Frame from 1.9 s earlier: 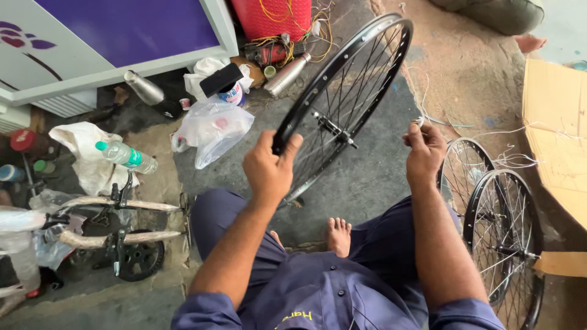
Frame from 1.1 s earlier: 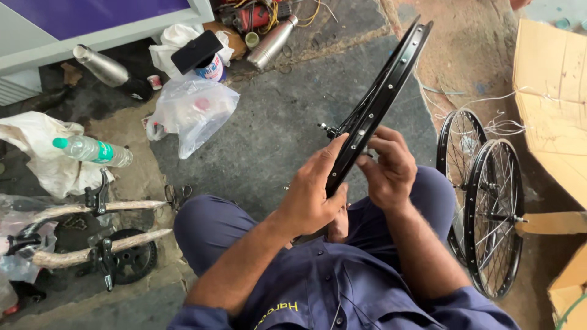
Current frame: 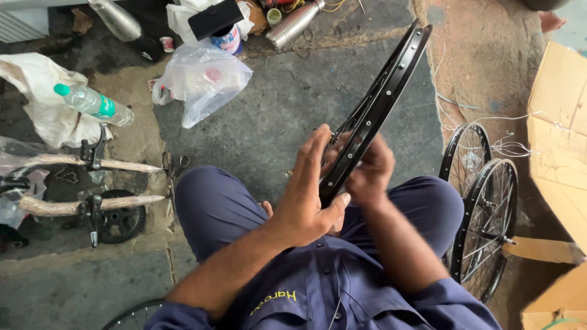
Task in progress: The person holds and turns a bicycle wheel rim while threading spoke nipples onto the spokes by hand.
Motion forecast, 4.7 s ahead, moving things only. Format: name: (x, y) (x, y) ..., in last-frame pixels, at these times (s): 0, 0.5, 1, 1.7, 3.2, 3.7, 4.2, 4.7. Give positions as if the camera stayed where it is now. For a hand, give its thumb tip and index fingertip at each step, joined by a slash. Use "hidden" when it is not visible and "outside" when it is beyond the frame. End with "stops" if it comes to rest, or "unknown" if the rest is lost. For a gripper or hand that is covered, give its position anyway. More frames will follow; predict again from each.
black spoked bicycle wheel: (362, 128) (355, 133) (357, 131) (338, 132) (352, 132) (348, 133) stops
left hand: (344, 197)/(323, 131) (346, 200)/(317, 132) (348, 200)/(317, 134) (329, 180)/(322, 117) (338, 203)/(310, 135) (339, 204)/(310, 136) (365, 170)/(334, 89) (327, 200)/(324, 143)
right hand: (335, 158)/(350, 140) (339, 158)/(358, 150) (337, 160)/(335, 150) (357, 172)/(354, 160) (337, 157)/(343, 143) (347, 171)/(357, 155) (342, 173)/(346, 163) (350, 157)/(351, 145)

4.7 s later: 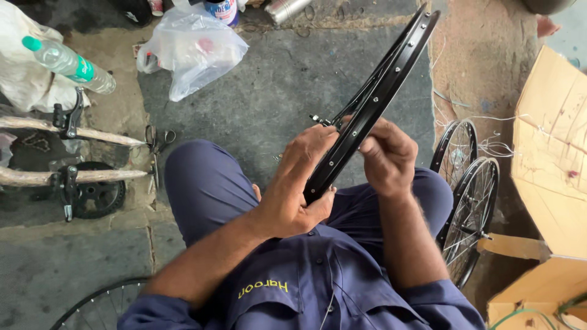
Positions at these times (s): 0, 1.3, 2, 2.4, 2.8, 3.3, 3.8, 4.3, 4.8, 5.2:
black spoked bicycle wheel: (356, 123) (367, 108) (364, 116) (359, 119) (357, 123) (347, 121) (359, 120) (359, 119) (360, 112) (359, 118)
left hand: (330, 189)/(335, 129) (363, 191)/(329, 109) (359, 191)/(325, 109) (354, 187)/(322, 109) (320, 205)/(323, 162) (334, 195)/(314, 127) (342, 181)/(337, 118) (351, 183)/(318, 110) stops
right hand: (355, 145)/(356, 132) (343, 119)/(346, 114) (357, 152)/(364, 132) (342, 143)/(354, 124) (354, 141)/(373, 123) (357, 145)/(360, 133) (361, 133)/(344, 130) (332, 138)/(335, 125) (352, 163)/(354, 147) (363, 157)/(332, 136)

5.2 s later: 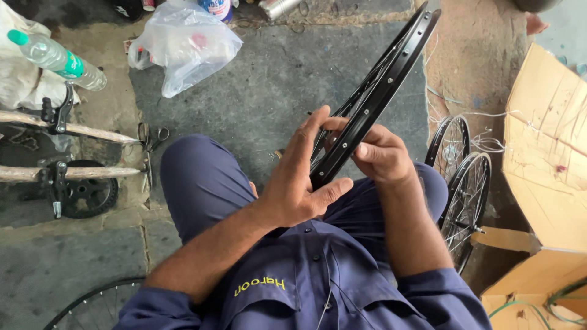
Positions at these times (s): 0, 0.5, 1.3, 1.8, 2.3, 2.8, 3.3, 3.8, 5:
black spoked bicycle wheel: (360, 114) (347, 109) (362, 111) (363, 115) (349, 120) (360, 116) (364, 116) (368, 114) (364, 120)
left hand: (348, 181)/(317, 109) (347, 137)/(351, 63) (352, 176)/(329, 103) (352, 179)/(326, 107) (361, 163)/(338, 82) (333, 174)/(338, 112) (344, 183)/(327, 113) (345, 185)/(329, 111) (344, 185)/(323, 116)
right hand: (362, 153)/(332, 133) (346, 148)/(342, 145) (342, 124)/(370, 138) (348, 158)/(337, 133) (348, 155)/(357, 144) (355, 143)/(355, 137) (370, 146)/(355, 135) (344, 143)/(362, 130) (339, 144)/(343, 131)

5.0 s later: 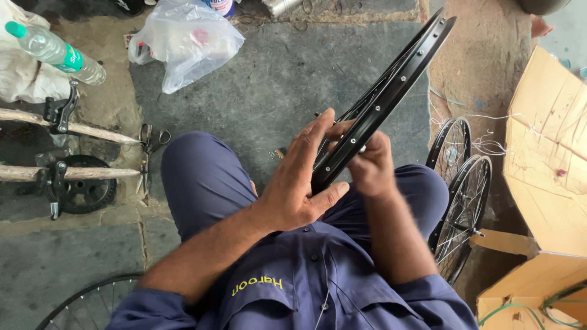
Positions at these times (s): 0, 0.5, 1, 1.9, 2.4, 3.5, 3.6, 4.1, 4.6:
left hand: (345, 185)/(325, 115) (385, 157)/(368, 67) (341, 176)/(349, 109) (344, 179)/(327, 104) (347, 178)/(327, 106) (349, 179)/(326, 108) (348, 179)/(328, 109) (345, 178)/(322, 107) (380, 130)/(389, 52)
right hand: (340, 143)/(344, 130) (358, 157)/(341, 134) (373, 157)/(382, 144) (351, 161)/(341, 129) (346, 152)/(363, 129) (356, 150)/(375, 144) (349, 144)/(368, 132) (352, 158)/(338, 123) (372, 134)/(368, 144)

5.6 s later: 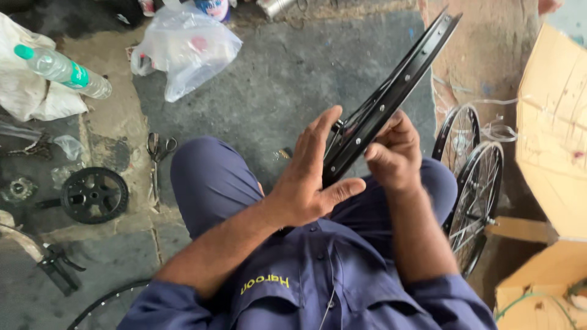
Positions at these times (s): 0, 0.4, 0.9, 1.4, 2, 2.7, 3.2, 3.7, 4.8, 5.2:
black spoked bicycle wheel: (369, 117) (367, 118) (369, 115) (373, 113) (370, 121) (357, 122) (363, 120) (363, 123) (375, 117) (372, 116)
small metal spoke wrench: hidden (366, 150) (369, 152) (372, 154) (378, 141) (384, 125) (376, 139) (367, 153) hidden hidden
left hand: (361, 189)/(333, 113) (356, 188)/(324, 112) (359, 189)/(326, 112) (360, 187)/(330, 111) (360, 189)/(331, 114) (373, 127)/(381, 40) (342, 176)/(338, 107) (357, 187)/(333, 109) (365, 186)/(337, 110) (361, 188)/(328, 108)
right hand: (366, 153)/(367, 144) (355, 151)/(346, 134) (347, 137)/(370, 120) (348, 140)/(377, 137) (363, 166)/(346, 142) (383, 130)/(381, 119) (364, 140)/(369, 136) (353, 120)/(374, 143) (357, 132)/(363, 121) (347, 128)/(372, 125)

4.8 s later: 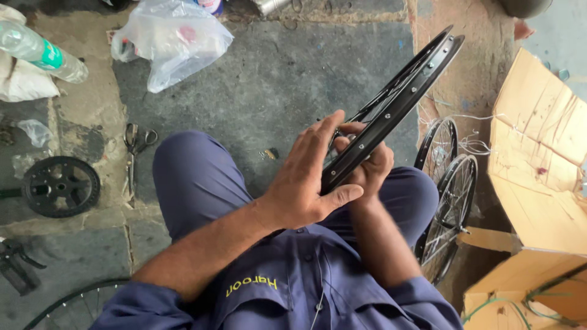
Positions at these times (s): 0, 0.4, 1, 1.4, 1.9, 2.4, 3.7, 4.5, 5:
black spoked bicycle wheel: (372, 125) (370, 124) (369, 125) (368, 123) (363, 127) (360, 126) (358, 134) (359, 129) (363, 133)
left hand: (362, 194)/(338, 116) (358, 195)/(329, 113) (355, 188)/(332, 112) (356, 195)/(334, 119) (356, 193)/(328, 117) (354, 185)/(326, 110) (348, 185)/(335, 110) (354, 187)/(327, 108) (359, 191)/(333, 111)
right hand: (351, 138)/(357, 128) (342, 133)/(366, 132) (336, 143)/(349, 126) (339, 127)/(356, 112) (343, 125)/(368, 148) (335, 165)/(340, 131) (355, 154)/(344, 133) (346, 168)/(337, 149) (358, 158)/(357, 128)

